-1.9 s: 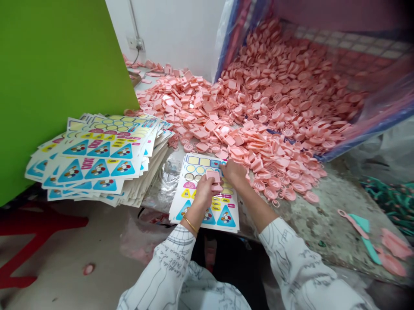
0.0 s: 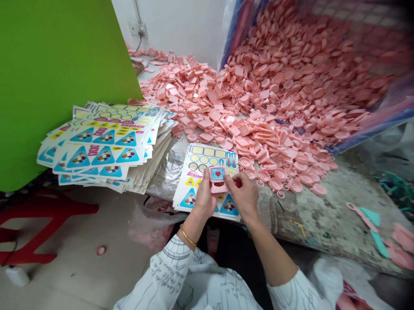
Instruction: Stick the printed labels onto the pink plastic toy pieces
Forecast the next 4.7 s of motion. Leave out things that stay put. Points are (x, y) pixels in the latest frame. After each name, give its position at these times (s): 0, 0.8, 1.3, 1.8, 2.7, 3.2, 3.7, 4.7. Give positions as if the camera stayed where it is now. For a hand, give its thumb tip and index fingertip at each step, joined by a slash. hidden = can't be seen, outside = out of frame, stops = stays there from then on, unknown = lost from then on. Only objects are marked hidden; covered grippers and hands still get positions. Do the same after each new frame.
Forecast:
square pink plastic piece: (218, 180) (206, 193) (146, 224) hidden hidden hidden hidden hidden
blue heart sticker: (217, 174) (205, 187) (143, 220) hidden hidden hidden hidden hidden
round pink plastic piece: hidden hidden hidden hidden (233, 190) (234, 191) (219, 203) (187, 180)
small red hand tool: (237, 181) (244, 205) (231, 248) (253, 230) (257, 191) (243, 193) (229, 210) hidden
left hand: (208, 167)/(220, 169) (214, 184)/(210, 183) (154, 219)/(149, 216) unknown
right hand: (226, 176)/(231, 184) (233, 203)/(237, 201) (226, 245)/(222, 246) (246, 226)/(241, 225) (250, 186)/(249, 185) (231, 196)/(235, 186) (214, 212)/(216, 198) (206, 172)/(202, 171)

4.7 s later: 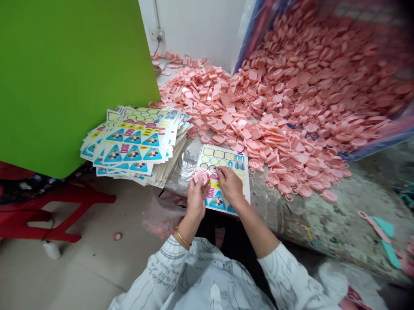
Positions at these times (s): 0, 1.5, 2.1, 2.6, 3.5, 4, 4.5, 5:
round pink plastic piece: (201, 177) (201, 177) (205, 184) (208, 187) (211, 190) (180, 200) hidden hidden
round dark-rimmed sticker: (204, 166) (204, 166) (211, 183) (209, 188) (211, 190) (180, 200) hidden hidden
small red hand tool: hidden hidden (231, 179) (228, 182) (228, 184) (236, 192) (273, 187) (265, 172)
left hand: (203, 176)/(200, 176) (206, 178)/(202, 174) (198, 175)/(207, 175) (198, 177)/(210, 178) (209, 182)/(211, 182) (187, 196)/(182, 195) unknown
right hand: (218, 171)/(214, 169) (208, 163)/(213, 166) (216, 180)/(223, 182) (215, 184)/(222, 186) (215, 186)/(222, 188) (226, 191)/(230, 191) (261, 182)/(262, 180) (261, 170)/(258, 167)

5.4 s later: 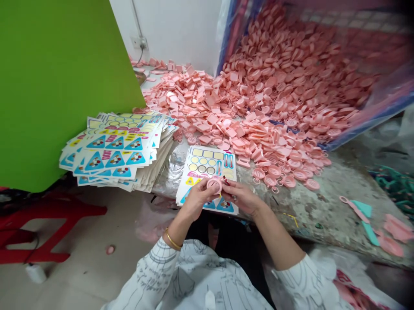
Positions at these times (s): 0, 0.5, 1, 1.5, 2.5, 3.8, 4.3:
round pink plastic piece: (214, 186) (190, 175) (193, 178) (193, 179) (198, 186) (201, 190) (202, 191)
round dark-rimmed sticker: (202, 169) (202, 169) (202, 169) (202, 170) (198, 185) (200, 190) (201, 190)
small red hand tool: (227, 183) hidden hidden hidden (216, 177) (216, 181) (216, 181)
left hand: (220, 186)/(219, 182) (194, 174)/(191, 175) (196, 177)/(194, 177) (198, 176)/(194, 177) (190, 176)/(200, 178) (195, 181)/(203, 182) (200, 183)/(204, 183)
right hand: (221, 185)/(219, 189) (214, 169)/(210, 171) (212, 170)/(210, 171) (208, 170)/(210, 172) (206, 181)/(212, 182) (207, 186)/(212, 186) (207, 186)/(213, 185)

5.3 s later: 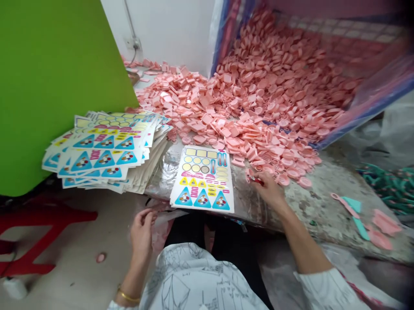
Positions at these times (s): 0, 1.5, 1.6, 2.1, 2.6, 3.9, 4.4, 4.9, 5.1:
round pink plastic piece: (251, 174) (194, 178) (194, 178) (194, 180) (198, 188) (171, 207) hidden hidden hidden
round dark-rimmed sticker: (205, 170) (205, 170) (203, 170) (205, 169) (199, 188) (171, 207) hidden hidden hidden
small red hand tool: (258, 181) hidden hidden (224, 165) (219, 181) (222, 195) (232, 182) (232, 181) (236, 183)
left hand: (155, 210)/(153, 208) (198, 175)/(195, 175) (199, 175)/(195, 175) (199, 177)/(197, 176) (190, 177)/(200, 181) (173, 201)/(173, 200) (150, 209)/(146, 206) (177, 191)/(174, 182) (180, 193)/(180, 184)
right hand: (247, 180)/(246, 180) (213, 171)/(212, 171) (211, 170)/(212, 172) (211, 165)/(217, 168) (206, 183)/(213, 184) (211, 193)/(215, 192) (222, 181)/(230, 177) (224, 179)/(230, 180) (232, 180)/(232, 181)

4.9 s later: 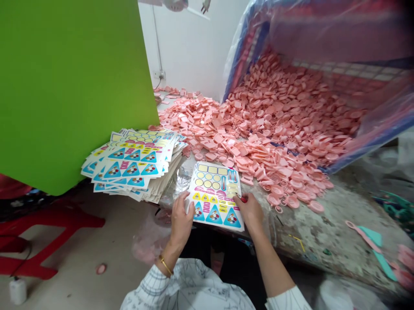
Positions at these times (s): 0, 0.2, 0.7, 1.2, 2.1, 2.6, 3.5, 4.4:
printed sticker sheet: (215, 194) (217, 194) (225, 197) (217, 179) (138, 157) stops
small red hand tool: (243, 199) (247, 201) (259, 195) (266, 163) (199, 250) (197, 263) (192, 289) hidden
clear plastic bag with black rim: (154, 237) (154, 237) (154, 237) (154, 237) (154, 237) (156, 244) (165, 266) (139, 275)
left hand: (192, 203)/(189, 193) (195, 205)/(194, 197) (204, 191)/(193, 180) (192, 174)/(192, 163) (147, 221)/(145, 219) unknown
right hand: (235, 196)/(241, 197) (243, 198)/(243, 199) (255, 193)/(255, 191) (254, 159)/(252, 159) (199, 251)/(190, 241) (189, 238)/(183, 238) (187, 291)/(181, 296) (182, 233)/(172, 227)

